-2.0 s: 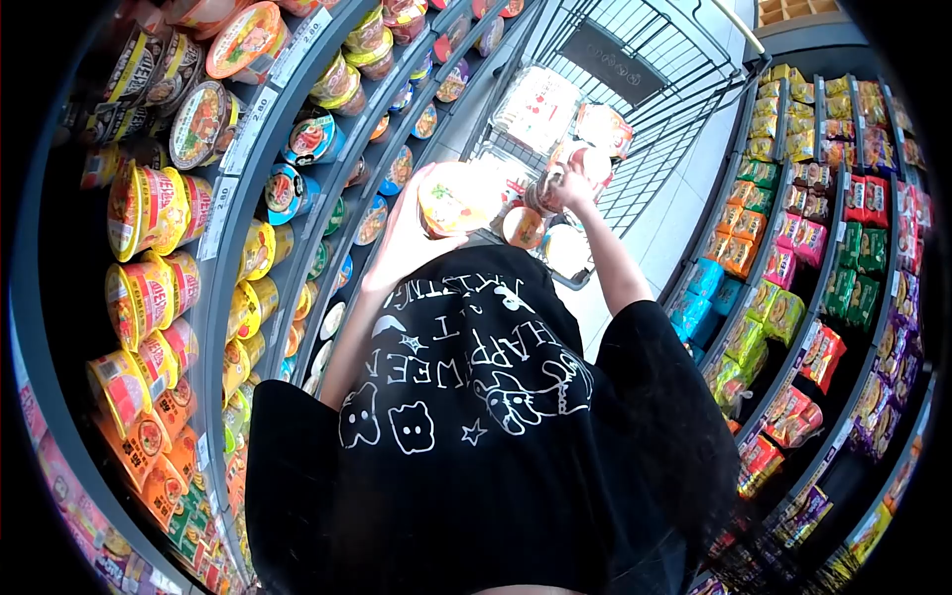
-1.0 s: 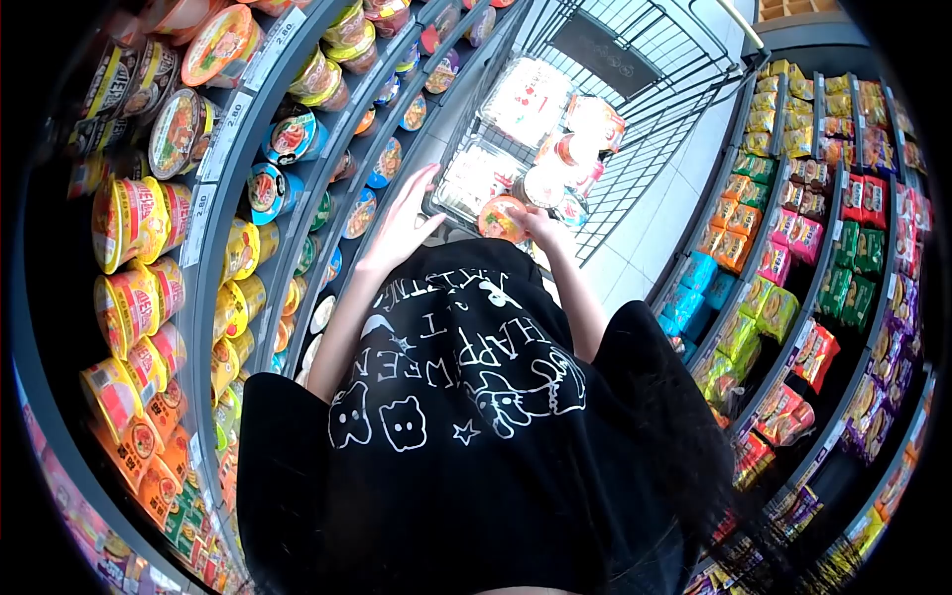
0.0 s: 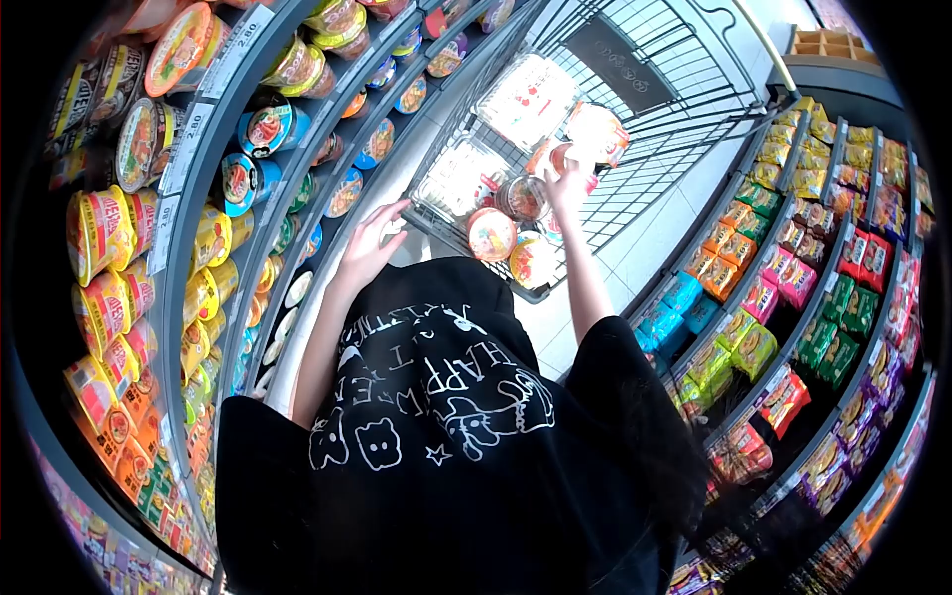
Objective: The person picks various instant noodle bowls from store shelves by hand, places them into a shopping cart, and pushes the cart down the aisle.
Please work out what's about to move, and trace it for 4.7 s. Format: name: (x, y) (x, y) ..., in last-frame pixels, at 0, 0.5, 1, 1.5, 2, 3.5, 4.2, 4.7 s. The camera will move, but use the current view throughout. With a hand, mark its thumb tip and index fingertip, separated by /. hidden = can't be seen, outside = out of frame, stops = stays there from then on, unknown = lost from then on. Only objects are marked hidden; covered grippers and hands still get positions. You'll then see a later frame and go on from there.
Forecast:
yellow noodle bowl with red label: (573, 161) (564, 171) (496, 210) (470, 222) (579, 212) (568, 220) (563, 217) (560, 215)
left hand: (404, 236)/(407, 204) (392, 253)/(390, 225) (460, 189)/(484, 199) (474, 221)/(472, 182) (396, 206)/(409, 188) (374, 216)/(383, 198) (380, 208)/(388, 193) (387, 217)/(394, 199)
right hand: (545, 168)/(565, 157) (570, 150)/(585, 168) (506, 237)/(529, 194) (480, 260)/(481, 183) (564, 208)/(600, 185) (546, 218)/(579, 202) (540, 225)/(578, 206) (546, 226)/(585, 201)

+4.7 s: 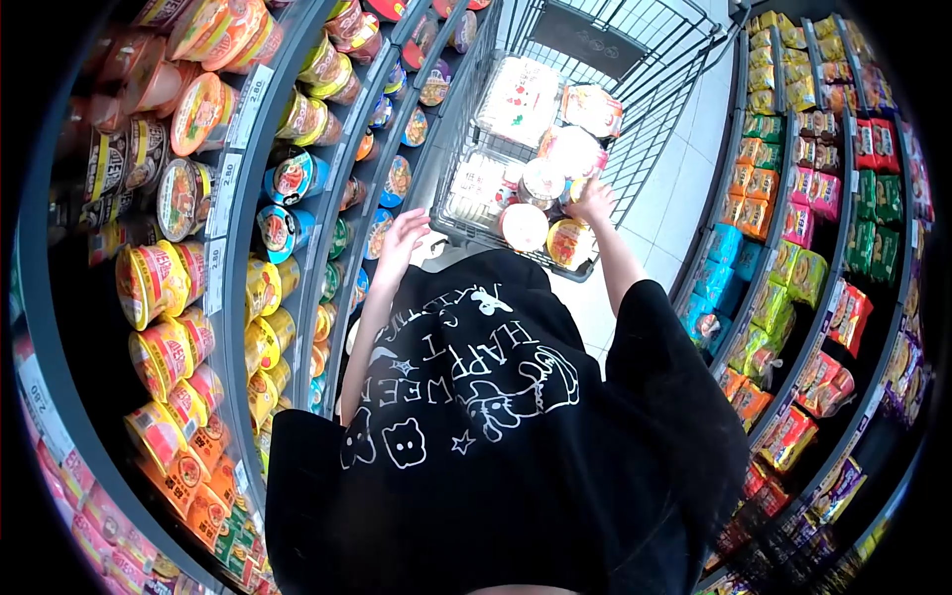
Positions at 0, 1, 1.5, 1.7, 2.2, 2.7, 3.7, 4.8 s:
yellow noodle bowl with red label: (582, 193) (578, 243) stops
orange noodle bowl: (208, 24) (208, 24) (208, 24) (208, 24) (208, 24) (208, 24) (239, 33) (531, 226)
left hand: (420, 226)/(423, 210) (427, 222)/(429, 206) (446, 254)/(448, 234) (472, 247)/(478, 228) (479, 244)/(481, 243) (452, 195)/(453, 178) (275, 51)/(222, 1) (423, 251)/(392, 191)
right hand: (571, 206)/(599, 172) (571, 213)/(612, 185) (559, 217)/(568, 174) (561, 216)/(568, 176) (557, 214)/(574, 172) (566, 187)/(591, 160) (548, 207)/(577, 187) (538, 212)/(531, 204)

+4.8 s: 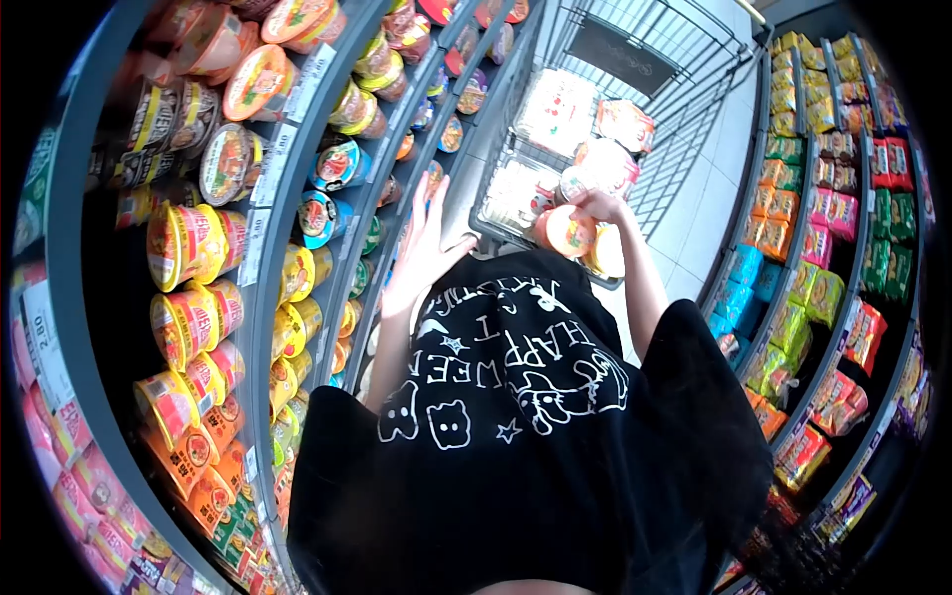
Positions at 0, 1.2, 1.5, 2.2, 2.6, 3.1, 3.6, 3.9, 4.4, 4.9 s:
small noodle cup with yellow-green lid: (351, 107) (351, 107) (351, 107) (354, 111) (360, 111) (369, 140) (502, 235) (506, 194) (517, 216) (525, 199)
right hand: (576, 218)/(569, 210) (555, 196)/(560, 179) (559, 206)/(560, 188) (555, 212)/(553, 195) (554, 219)/(551, 206) (548, 219)/(551, 203) (498, 209)/(495, 198) (513, 185)/(514, 169) (517, 213)/(511, 198) (524, 205)/(528, 181)

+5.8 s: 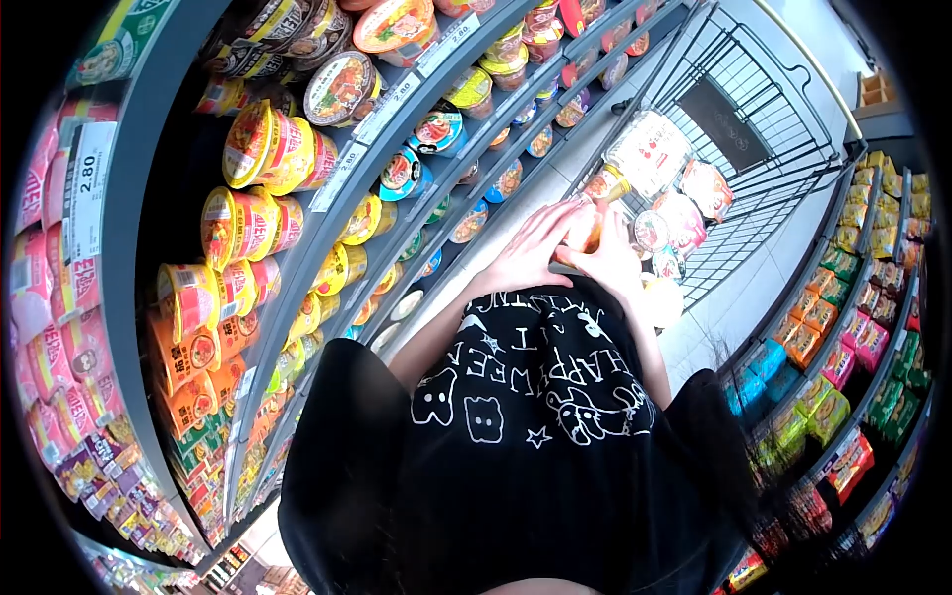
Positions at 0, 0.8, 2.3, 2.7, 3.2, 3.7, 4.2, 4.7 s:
yellow noodle bowl with red label: hidden hidden hidden hidden hidden (644, 289) (653, 252) (507, 218)
yellow noodle bowl with red label: (662, 302) (662, 302) (434, 234) (183, 253) (203, 245) (204, 239) (198, 230) (198, 233)
orange noodle bowl: (582, 226) outside (367, 7) stops
left hand: (570, 275)/(578, 206) (417, 6)/(340, 1) (445, 282)/(367, 257) (215, 232)/(166, 281) (225, 205)/(169, 280) (229, 200)/(171, 284) (235, 216)/(187, 283) (496, 279)/(441, 183)
right hand: (564, 253)/(603, 200) (628, 262)/(656, 237) (478, 296)/(487, 195) (476, 283)/(473, 197) (617, 261)/(649, 230) (624, 306)/(666, 272) (640, 267)/(676, 225) (505, 261)/(480, 203)

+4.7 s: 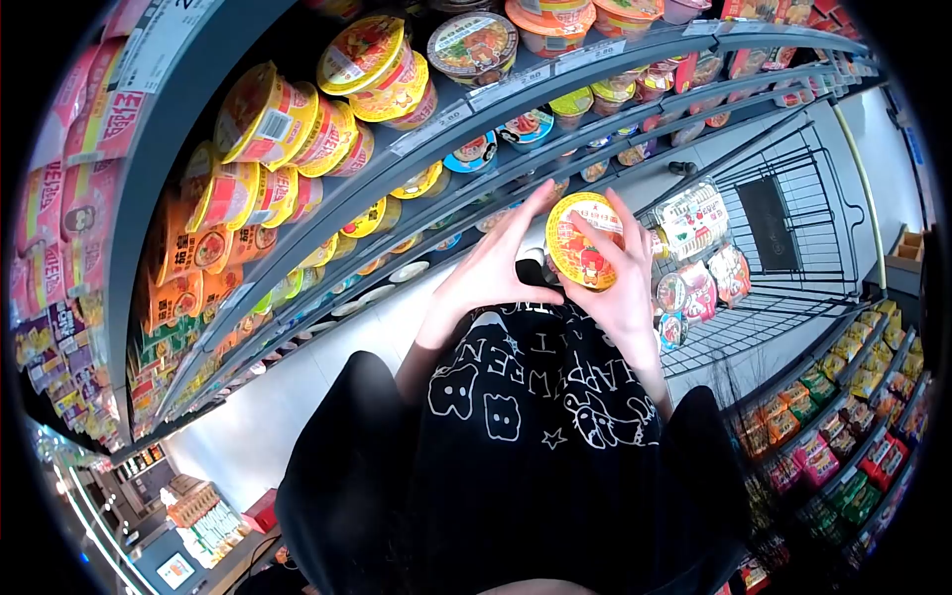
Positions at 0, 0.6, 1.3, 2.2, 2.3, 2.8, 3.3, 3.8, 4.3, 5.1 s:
yellow noodle bowl with red label: (585, 239) (367, 57) (345, 39) (338, 44) stops
orange noodle bowl: hidden hidden (628, 310) (655, 264) (671, 220) outside hidden hidden hidden outside
brown noodle bowl with white printed lid: (669, 292) (669, 292) (669, 292) (669, 292) (669, 292) (669, 292) (669, 292) (666, 284) (662, 275) (609, 211)
left hand: (562, 293)/(549, 184) (447, 82)/(304, 54) (426, 40)/(268, 71) (409, 41)/(274, 89) (411, 43)/(276, 89) (498, 201)/(429, 166) (550, 224)/(539, 180) (564, 245)/(569, 223) (590, 263)/(601, 240) (601, 257)/(591, 182)
right hand: (573, 278)/(579, 219) (587, 285)/(627, 219) (641, 298)/(674, 288) (638, 272)/(683, 257) (656, 234)/(701, 211) (653, 11)/outside outside (655, 264)/(693, 258) (648, 274)/(689, 268) (638, 258)/(666, 225)

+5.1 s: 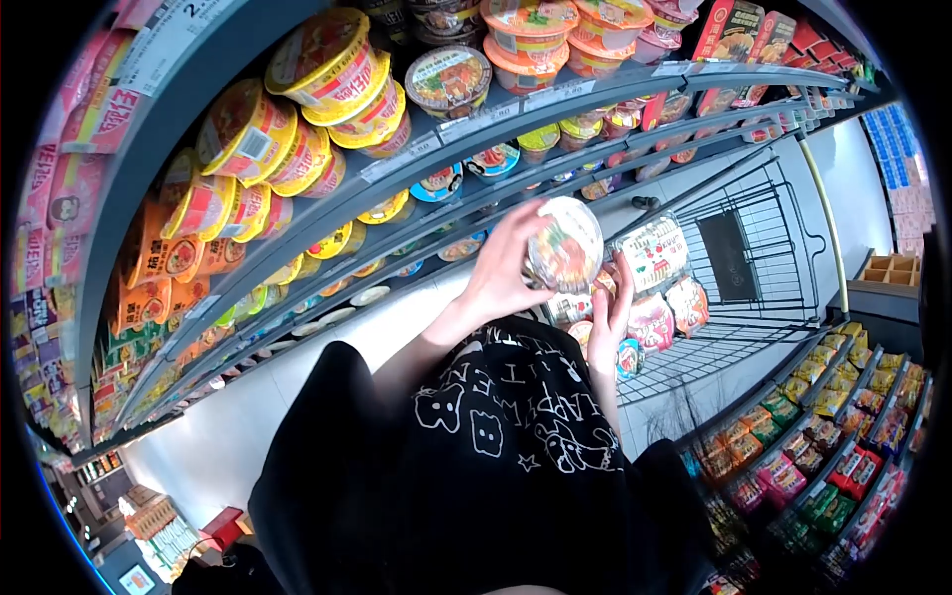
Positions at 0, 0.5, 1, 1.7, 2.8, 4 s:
brown noodle bowl with white printed lid: (564, 245) (454, 65) (454, 54) (441, 45) stops
brown noodle bowl with white printed lid: hidden (613, 315) (612, 325) (606, 317) (505, 118) (459, 29)
left hand: (555, 289)/(548, 218) (509, 96)/(398, 61) (495, 93)/(404, 78) (536, 243)/(505, 191) (566, 183)/(411, 111) (501, 114)/(422, 77)
right hand: (592, 291)/(621, 259) (600, 314)/(622, 309) (613, 318)/(624, 320) (607, 317)/(613, 325) (623, 285)/(599, 246) (577, 323)/(596, 330)

